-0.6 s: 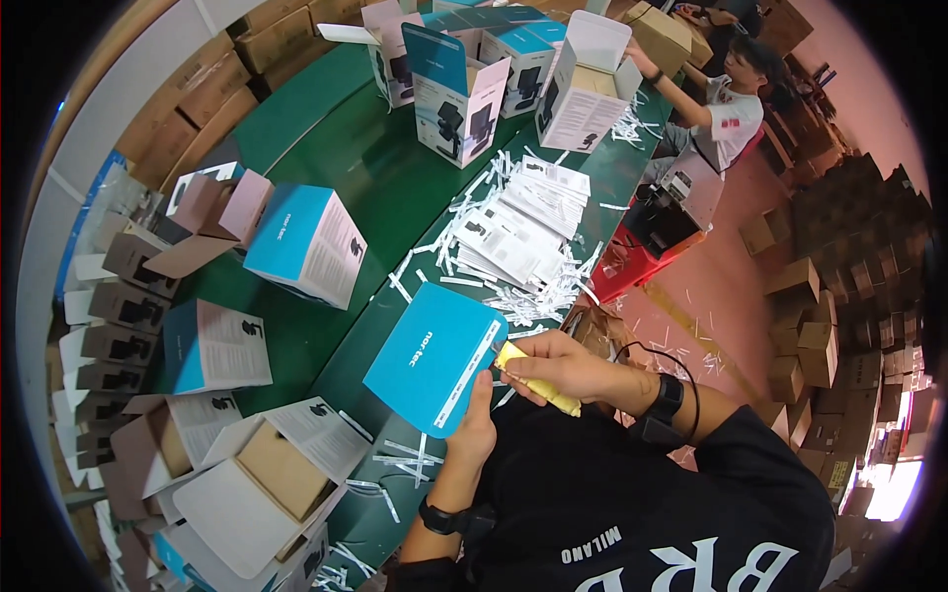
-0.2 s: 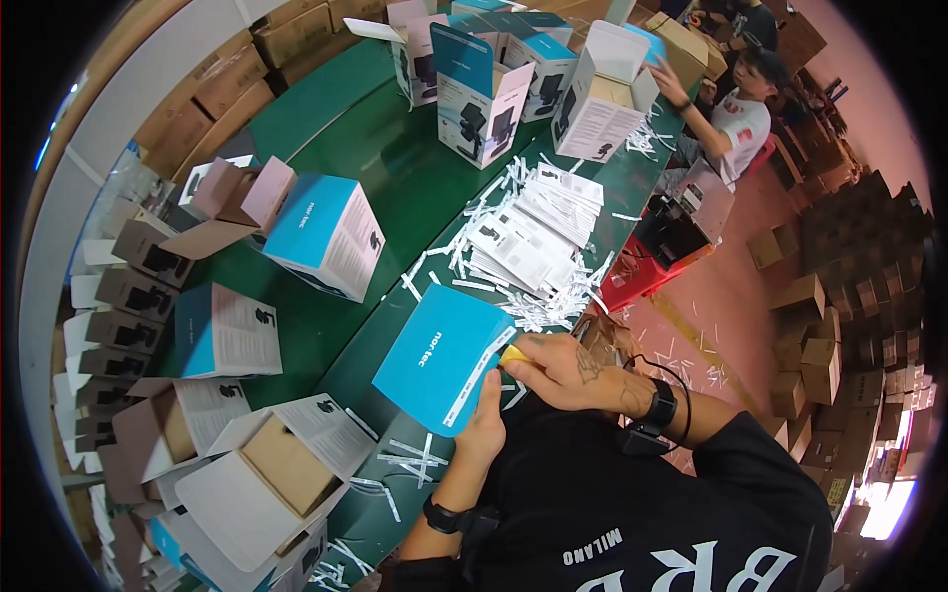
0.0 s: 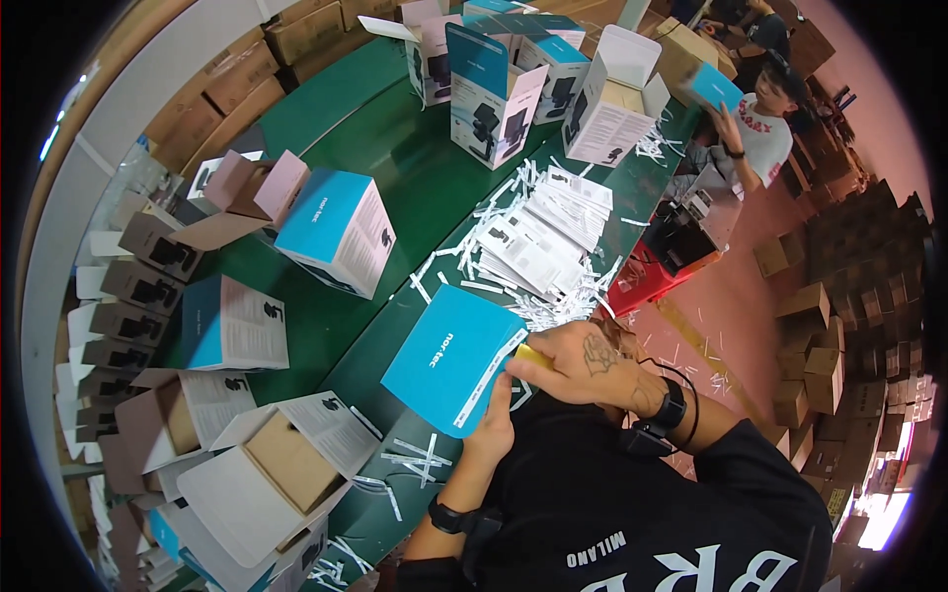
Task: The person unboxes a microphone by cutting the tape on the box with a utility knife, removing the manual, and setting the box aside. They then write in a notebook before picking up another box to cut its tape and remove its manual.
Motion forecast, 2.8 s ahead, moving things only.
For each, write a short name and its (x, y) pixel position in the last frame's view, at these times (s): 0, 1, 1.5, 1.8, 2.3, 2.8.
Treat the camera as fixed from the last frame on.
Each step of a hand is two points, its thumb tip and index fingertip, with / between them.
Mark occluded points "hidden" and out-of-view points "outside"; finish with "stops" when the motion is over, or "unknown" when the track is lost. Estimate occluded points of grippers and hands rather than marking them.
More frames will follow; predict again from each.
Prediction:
teal-topped microphone box: (452, 360) (433, 380) (428, 389) (421, 391) (411, 390) (420, 387)
yellow utility knife: (530, 357) (506, 333) (508, 355) (504, 368) (503, 397) hidden
left hand: (501, 376)/(494, 353) (492, 409)/(493, 394) (445, 445)/(400, 424) (441, 451)/(398, 423) (456, 434)/(419, 394) (439, 423)/(384, 365)
right hand: (520, 361)/(533, 364) (501, 382)/(468, 334) (492, 389)/(474, 354) (488, 401)/(468, 368) (488, 395)/(473, 385) (467, 412)/(466, 393)

